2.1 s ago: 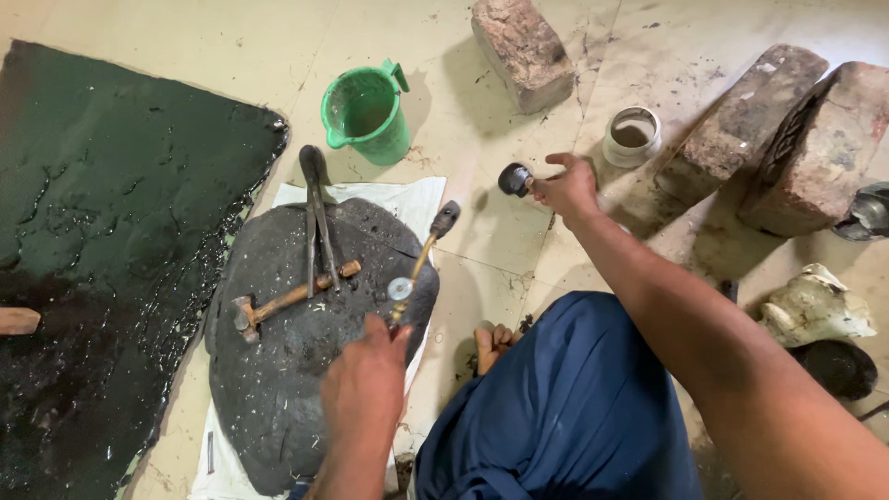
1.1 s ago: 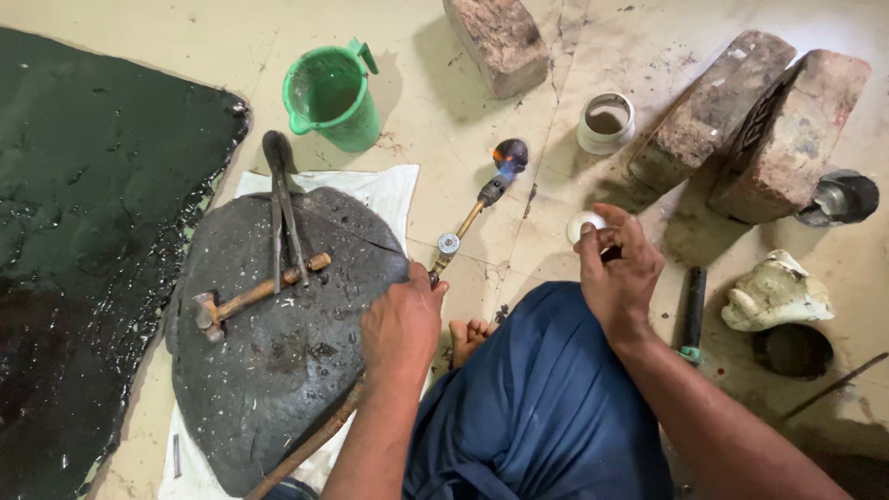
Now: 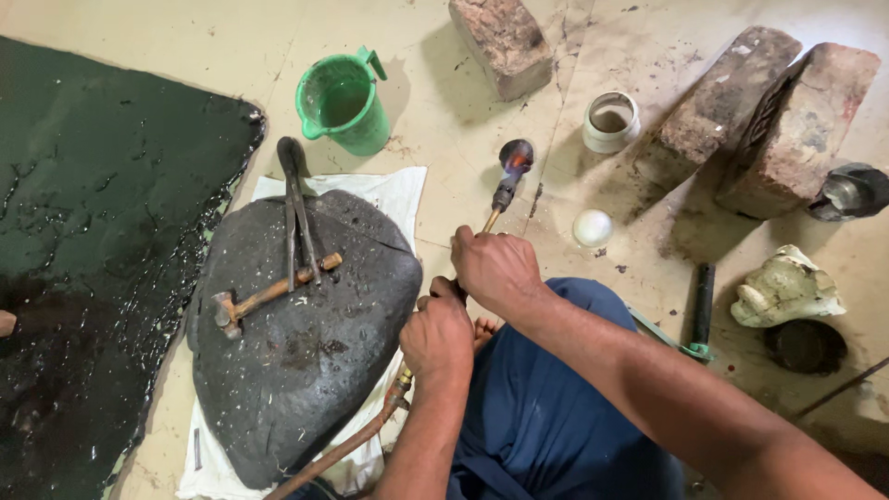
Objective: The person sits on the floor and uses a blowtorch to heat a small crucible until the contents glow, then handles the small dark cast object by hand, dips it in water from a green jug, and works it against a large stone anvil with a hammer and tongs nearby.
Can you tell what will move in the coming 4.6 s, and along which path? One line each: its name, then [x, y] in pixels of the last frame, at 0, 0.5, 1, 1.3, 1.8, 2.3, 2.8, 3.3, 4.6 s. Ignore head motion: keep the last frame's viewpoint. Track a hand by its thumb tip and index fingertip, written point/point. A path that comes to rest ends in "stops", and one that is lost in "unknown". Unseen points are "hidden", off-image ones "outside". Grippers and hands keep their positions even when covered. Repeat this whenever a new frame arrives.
brass blowtorch with hose: [469, 260] [469, 259] [452, 245] [460, 251] [464, 245] [461, 241] [474, 216] [484, 194] [475, 215]
left hand: [451, 291]/[440, 301] [453, 296]/[440, 300] [440, 279]/[424, 291] [449, 281]/[432, 291] [446, 282]/[431, 288] [438, 280]/[428, 279] [458, 251]/[443, 261] [462, 227]/[448, 239] [457, 251]/[437, 260]
right hand: [455, 246]/[469, 248] [460, 257]/[468, 243] [463, 236]/[485, 207] [455, 241]/[475, 221] [453, 257]/[468, 235] [449, 255]/[465, 229] [466, 231]/[483, 206] [483, 220]/[494, 200] [497, 216]/[502, 203]

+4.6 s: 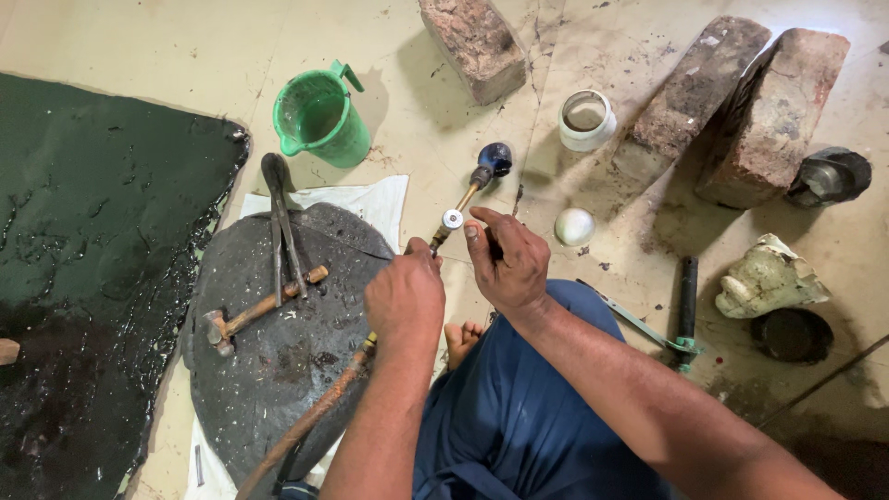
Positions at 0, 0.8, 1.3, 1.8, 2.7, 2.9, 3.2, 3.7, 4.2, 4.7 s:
brass blowtorch with hose: [453, 221] [464, 223] [457, 231] [457, 234] [447, 259] [439, 280] [426, 291] [438, 291] [304, 424] outside
left hand: [437, 258]/[418, 268] [449, 259]/[432, 268] [441, 267]/[423, 276] [432, 264]/[422, 275] [411, 287]/[405, 293] [416, 306]/[415, 310] [426, 324]/[406, 323] [424, 323]/[410, 323] [281, 454]/[258, 451] outside
right hand: [470, 222]/[475, 210] [468, 221]/[473, 211] [464, 224]/[471, 213] [451, 236]/[454, 229] [438, 270]/[451, 248] [447, 304]/[452, 288] [430, 298]/[457, 281] [447, 277]/[474, 282] [423, 416]/[439, 395] [446, 392]/[455, 371]

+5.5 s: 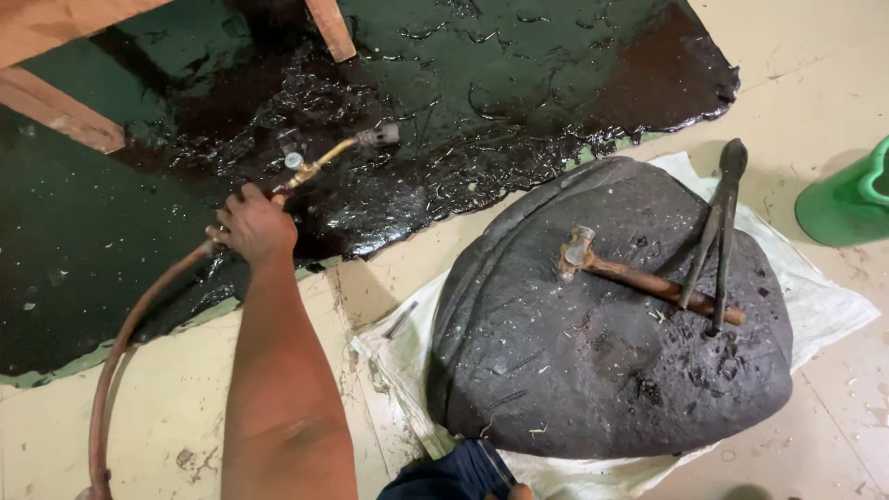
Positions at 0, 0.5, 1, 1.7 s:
left hand: [280, 195]/[250, 188] [344, 421]/[308, 396] [410, 476]/[393, 472] [413, 470]/[400, 476]
right hand: [600, 493]/[617, 486] outside outside [502, 420]/[482, 407]

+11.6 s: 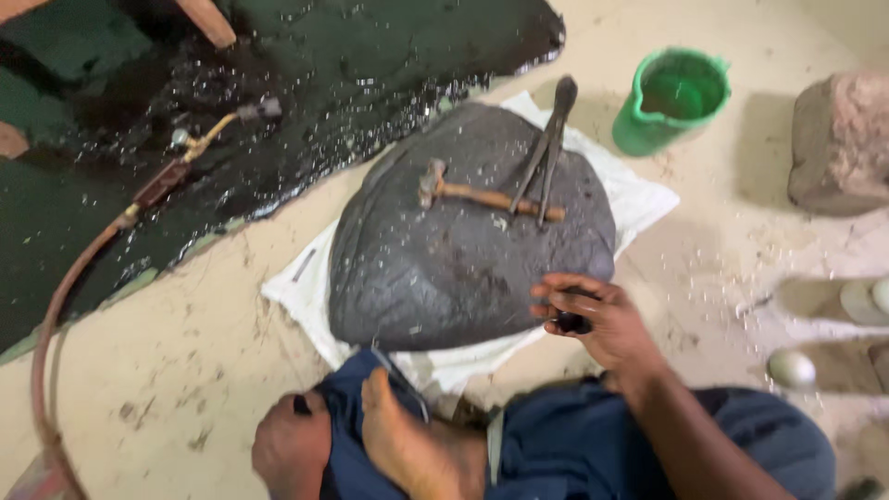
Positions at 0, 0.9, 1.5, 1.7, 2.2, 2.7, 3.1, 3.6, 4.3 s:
small black rounded lump: [571, 312] [540, 356] [522, 340] [526, 334] [521, 330] [526, 340] [483, 331] [520, 349] [526, 323]
left hand: [309, 390]/[301, 402] [520, 321]/[538, 345] [489, 310]/[546, 314] [501, 303]/[534, 318] [514, 323]/[528, 296] [522, 313]/[529, 313] [444, 285]/[495, 309] [515, 319]/[519, 283] [498, 308]/[498, 273]
right hand: [568, 292]/[561, 289] [546, 330]/[534, 346] [526, 344]/[504, 322] [538, 335]/[509, 324] [525, 339]/[513, 307] [529, 336]/[506, 322] [509, 354]/[528, 312] [519, 363]/[508, 313] [522, 348]/[534, 290]

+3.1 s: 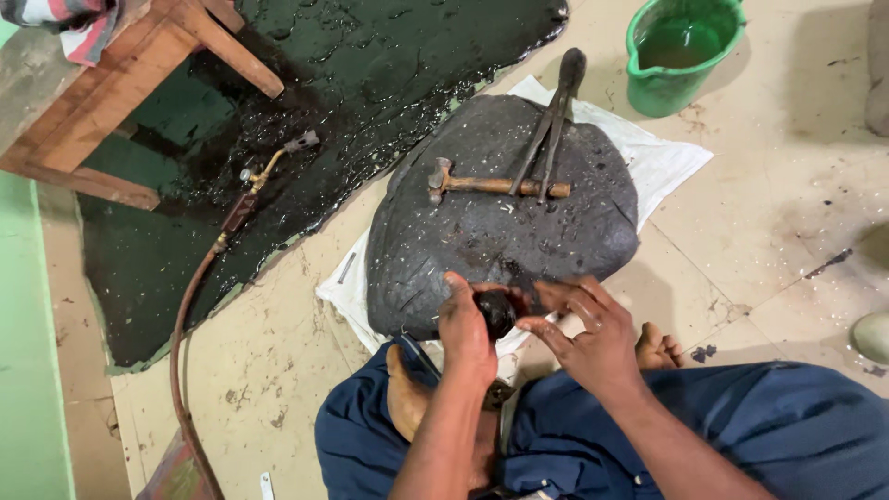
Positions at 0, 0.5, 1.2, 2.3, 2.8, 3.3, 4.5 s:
small black rounded lump: [493, 312] [524, 326] [531, 300] [535, 329] [517, 310] [543, 314] [512, 343]
left hand: [450, 271]/[505, 290] [506, 295]/[521, 262] [499, 288]/[505, 256] [507, 295]/[522, 269] [474, 292]/[512, 265] [522, 292]/[540, 274] [453, 299]/[501, 254]
right hand: [519, 333]/[534, 290] [526, 341]/[515, 293] [525, 325]/[535, 267] [530, 321]/[523, 304] [530, 328]/[525, 290] [542, 330]/[537, 295] [544, 326]/[515, 307]

